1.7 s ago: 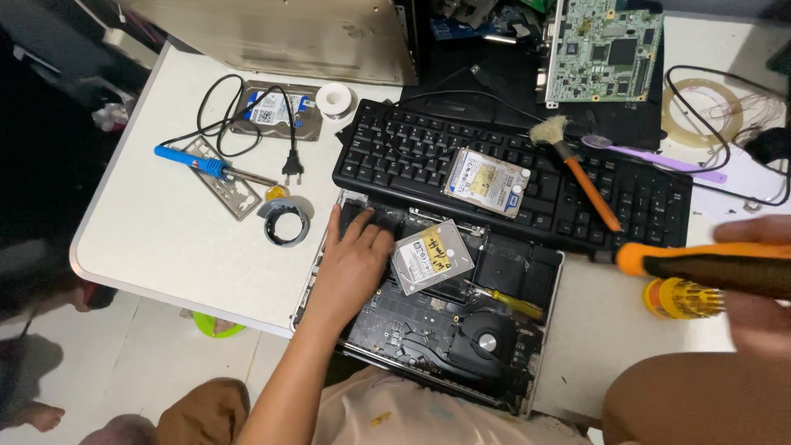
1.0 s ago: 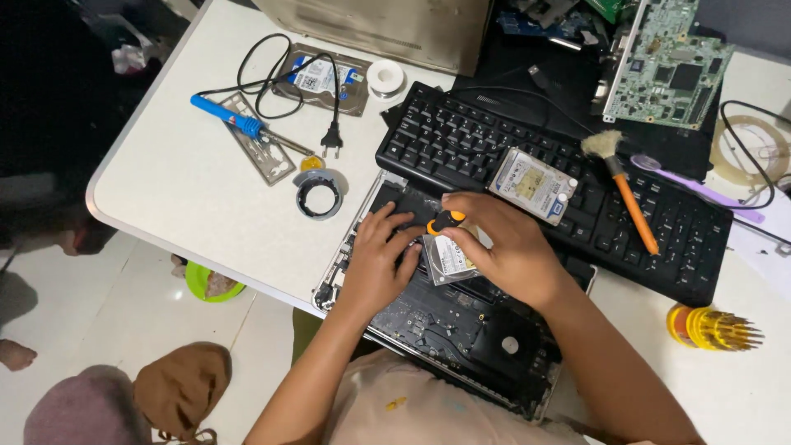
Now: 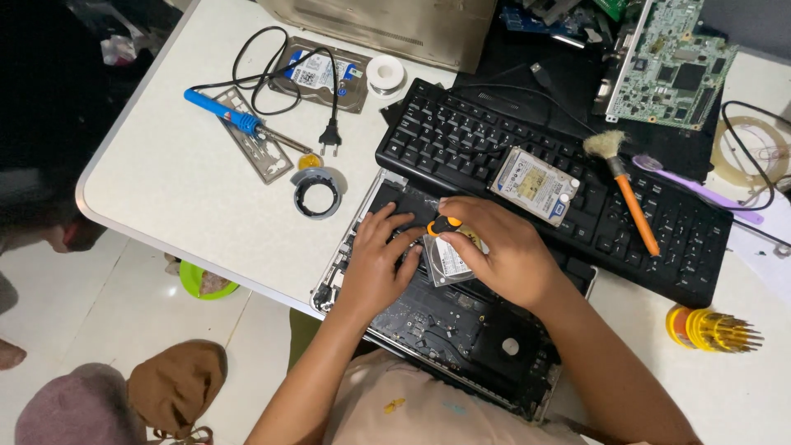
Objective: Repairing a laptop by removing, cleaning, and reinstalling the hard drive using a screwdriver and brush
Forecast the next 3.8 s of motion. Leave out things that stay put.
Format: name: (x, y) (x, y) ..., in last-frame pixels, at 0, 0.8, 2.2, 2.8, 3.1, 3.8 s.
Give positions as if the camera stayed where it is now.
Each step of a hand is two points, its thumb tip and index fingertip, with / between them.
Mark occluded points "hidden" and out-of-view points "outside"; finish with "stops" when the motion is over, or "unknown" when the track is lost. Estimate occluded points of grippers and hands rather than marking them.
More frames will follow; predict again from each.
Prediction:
right hand: (442, 233)/(438, 211) (445, 235)/(437, 216) (448, 238)/(441, 226) stops

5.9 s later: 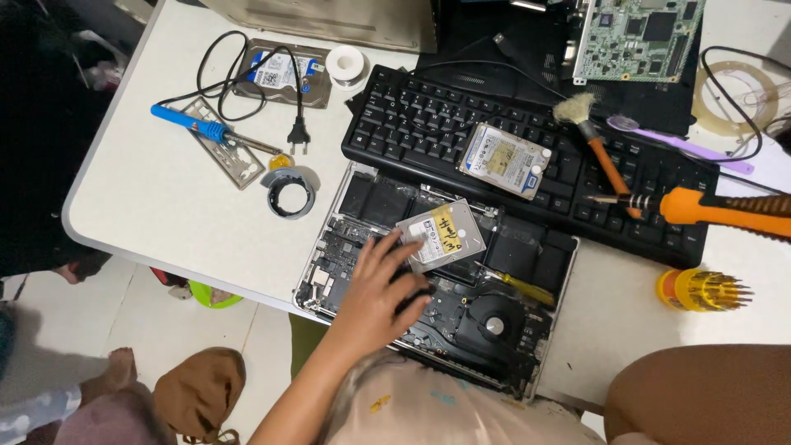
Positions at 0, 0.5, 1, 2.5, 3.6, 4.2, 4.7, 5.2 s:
orange and black screwdriver: hidden hidden (678, 285) (615, 364) (589, 379) (593, 369) (585, 374) (707, 301)
silver laptop hard drive with yellow handwritten label and blue circuit board: (441, 236) (443, 233) (458, 302) (476, 301) (468, 293) (464, 287) (463, 286) (406, 234)
left hand: (429, 300)/(424, 288) (441, 270)/(436, 211) (411, 294)/(494, 289) (416, 297)/(515, 284) (402, 295)/(510, 274) (398, 300)/(503, 268) (398, 296)/(501, 265) (409, 278)/(411, 224)

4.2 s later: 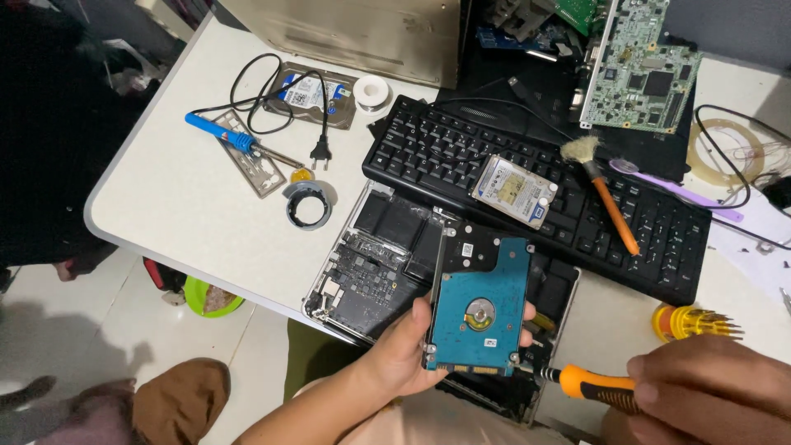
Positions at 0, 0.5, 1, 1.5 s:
orange and black screwdriver: (596, 387) (591, 387) (702, 330) (783, 288)
silver laptop hard drive with yellow handwritten label and blue circuit board: (478, 300) (477, 299) (419, 250) (405, 250)
left hand: (420, 305)/(514, 286) (419, 302)/(512, 283) (419, 292)/(425, 241) (413, 278)/(400, 229)
right hand: (647, 442)/(622, 362) (624, 436)/(613, 378) unknown

